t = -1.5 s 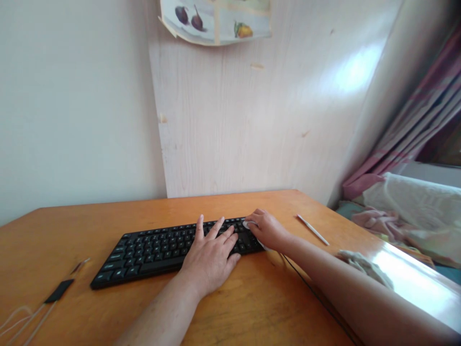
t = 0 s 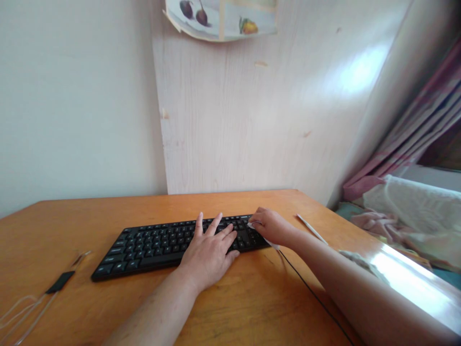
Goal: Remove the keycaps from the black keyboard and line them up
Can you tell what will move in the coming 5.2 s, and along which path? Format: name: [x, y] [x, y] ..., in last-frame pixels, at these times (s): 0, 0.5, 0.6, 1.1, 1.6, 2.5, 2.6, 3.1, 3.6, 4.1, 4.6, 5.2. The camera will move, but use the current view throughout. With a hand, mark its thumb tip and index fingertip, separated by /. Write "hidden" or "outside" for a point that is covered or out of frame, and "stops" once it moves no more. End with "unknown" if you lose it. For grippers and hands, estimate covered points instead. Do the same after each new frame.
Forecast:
white cleaning wipe: [264, 237] [283, 255] [286, 252] [272, 240] [289, 249] [277, 228] [275, 228] [279, 235] [292, 246] [276, 223] [270, 222] [268, 225]
right hand: [254, 224]/[250, 228] [268, 239]/[265, 245] [268, 238]/[261, 243] [260, 225]/[257, 228] [271, 237]/[267, 243] [269, 216]/[267, 216] [268, 214]/[265, 213] [270, 224]/[265, 225] [281, 235]/[276, 237] [266, 214]/[265, 216] [263, 216]/[262, 215] [262, 218]/[263, 219]

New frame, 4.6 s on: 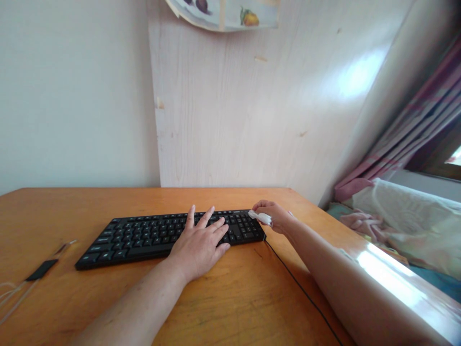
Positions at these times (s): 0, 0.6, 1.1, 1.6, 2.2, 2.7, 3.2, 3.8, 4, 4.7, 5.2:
white cleaning wipe: [261, 218] [259, 221] [256, 220] [261, 230] [271, 243] [287, 240] [264, 221] [254, 211] [254, 214] [260, 227] [264, 233]
right hand: [255, 212]/[254, 211] [254, 214]/[256, 215] [252, 211]/[254, 213] [258, 221]/[259, 224] [265, 232]/[267, 234] [270, 232]/[269, 233] [258, 215]/[257, 218] [249, 213]/[250, 215] [250, 211]/[247, 209] [250, 214]/[249, 214] [251, 217]/[249, 216]

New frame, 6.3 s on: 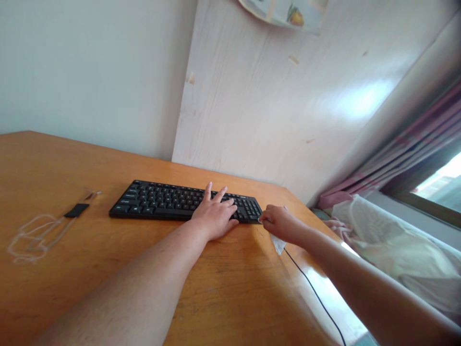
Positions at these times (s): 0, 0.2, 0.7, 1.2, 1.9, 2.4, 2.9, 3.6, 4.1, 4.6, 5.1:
white cleaning wipe: [277, 243] [274, 234] [257, 216] [266, 227] [271, 237] [255, 219] [257, 222] [265, 245] [273, 230] [263, 243] [272, 243]
right hand: [265, 222]/[260, 224] [262, 215]/[258, 216] [250, 201]/[247, 201] [256, 210]/[250, 211] [259, 217]/[254, 218] [248, 201]/[245, 202] [249, 206]/[244, 207] [256, 222]/[251, 225] [263, 220]/[259, 219] [256, 223]/[250, 222] [266, 221]/[260, 222]

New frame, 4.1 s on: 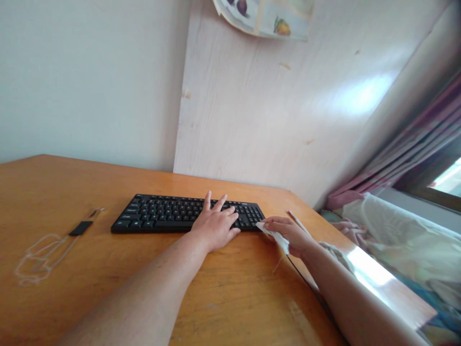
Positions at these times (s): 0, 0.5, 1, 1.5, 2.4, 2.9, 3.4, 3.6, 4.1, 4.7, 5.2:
white cleaning wipe: [277, 237] [268, 252] [278, 251] [277, 242] [287, 253] [288, 253] [293, 254] [296, 254] [309, 256] [289, 253] [282, 248]
black keyboard: [191, 214] [191, 214] [191, 214] [191, 214] [191, 214] [191, 214] [191, 214] [208, 227] [216, 248] [222, 251] [222, 257]
left hand: [242, 231]/[240, 218] [242, 230]/[241, 218] [240, 229]/[241, 216] [241, 228]/[241, 216] [217, 208]/[207, 198] [212, 203]/[196, 206] [218, 207]/[199, 211] [220, 208]/[199, 216] [216, 226]/[198, 227] [148, 222]/[141, 218] [152, 224]/[144, 222]
right hand: [266, 227]/[262, 226] [259, 230]/[253, 230] [269, 228]/[263, 229] [274, 222]/[268, 221] [271, 232]/[269, 236] [274, 233]/[272, 239] [280, 236]/[278, 240] [283, 238]/[281, 243] [291, 245]/[290, 248] [274, 230]/[274, 231] [272, 224]/[270, 225]

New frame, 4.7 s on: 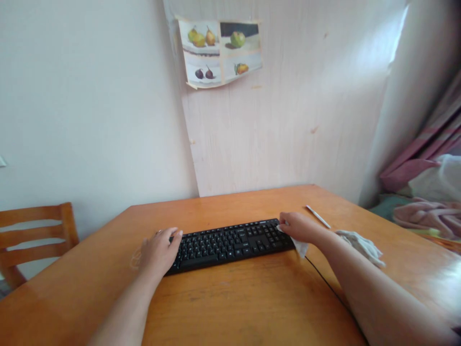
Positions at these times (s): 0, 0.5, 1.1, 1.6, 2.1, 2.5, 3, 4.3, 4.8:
white cleaning wipe: [298, 245] [292, 241] [288, 241] [308, 220] [343, 253] [332, 250] stops
left hand: [181, 233]/[178, 232] [183, 234]/[181, 235] [185, 236]/[181, 235] [187, 236]/[183, 235] [186, 234]/[181, 233] [184, 232]/[179, 229] [180, 232]/[173, 223] [171, 227]/[145, 216] [162, 226]/[133, 217]
right hand: [282, 227]/[283, 228] [279, 222]/[280, 223] [278, 219]/[279, 222] [304, 202]/[305, 206] [327, 231]/[332, 231] [312, 211]/[313, 214] [195, 257]/[190, 252] [170, 281]/[157, 269] [165, 280]/[159, 284]

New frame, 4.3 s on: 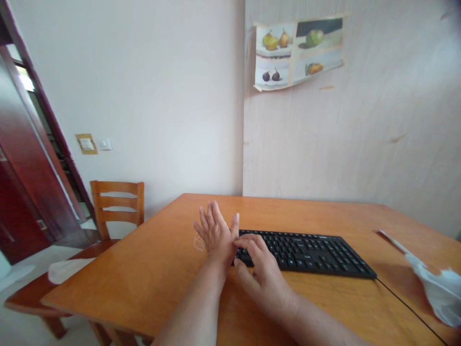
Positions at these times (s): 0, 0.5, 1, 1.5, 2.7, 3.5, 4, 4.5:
left hand: [235, 217]/[213, 203] [229, 215]/[206, 202] [233, 217]/[213, 203] [229, 224]/[212, 206] [232, 224]/[220, 210] [231, 221]/[220, 207] [227, 220]/[216, 207] [225, 221]/[215, 209]
right hand: [242, 267]/[233, 253] [238, 266]/[234, 268] [242, 257]/[232, 255] [242, 250]/[236, 254] [241, 254]/[241, 251] [246, 247]/[243, 250] [244, 252]/[241, 249] [243, 269]/[237, 250]

